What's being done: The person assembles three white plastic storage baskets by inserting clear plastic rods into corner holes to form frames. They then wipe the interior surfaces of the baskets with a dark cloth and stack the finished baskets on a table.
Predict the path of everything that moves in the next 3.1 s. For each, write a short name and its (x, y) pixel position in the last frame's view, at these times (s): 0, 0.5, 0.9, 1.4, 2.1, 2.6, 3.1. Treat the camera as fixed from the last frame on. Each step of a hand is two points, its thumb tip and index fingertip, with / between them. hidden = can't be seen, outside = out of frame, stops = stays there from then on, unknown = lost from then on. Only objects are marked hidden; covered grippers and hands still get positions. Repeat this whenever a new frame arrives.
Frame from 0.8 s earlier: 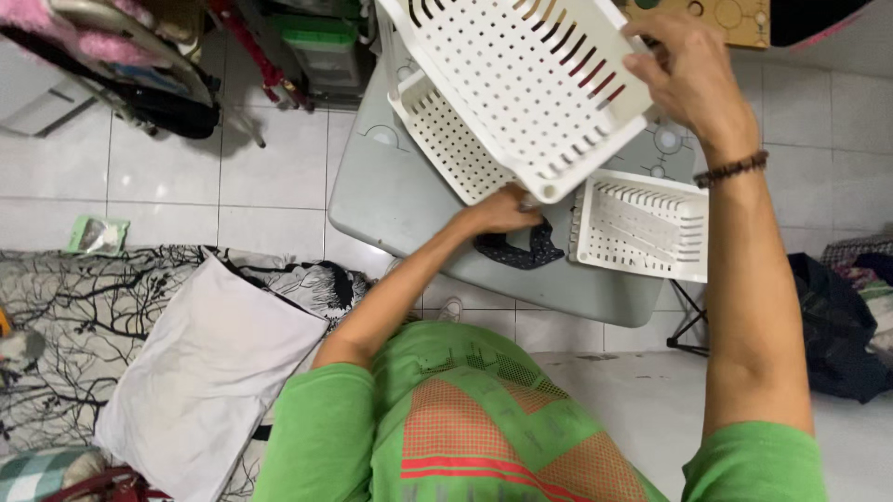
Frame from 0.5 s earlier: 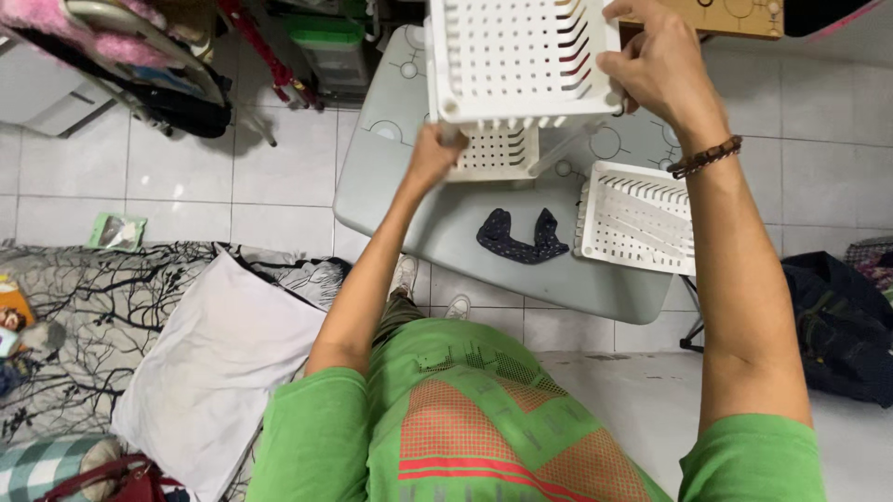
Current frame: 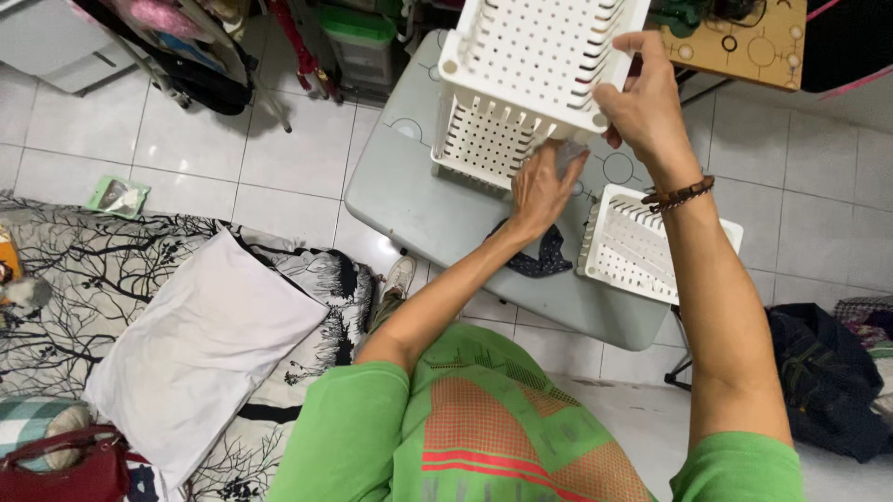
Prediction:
white perforated plastic basket: (544, 42) (542, 45) (546, 44) (527, 55) (564, 23) (522, 74) (540, 32)
left hand: (588, 159)/(563, 141) (574, 158)/(563, 153) (576, 161)/(561, 149) (565, 171)/(563, 177) (576, 195)/(559, 183) (644, 114)/(633, 84) (632, 120)/(646, 82)
right hand: (597, 85)/(617, 41) (601, 93)/(616, 48) (599, 91)/(624, 40) (527, 84)/(539, 19) (546, 76)/(554, 48) (549, 105)/(556, 89) (545, 108)/(556, 94)

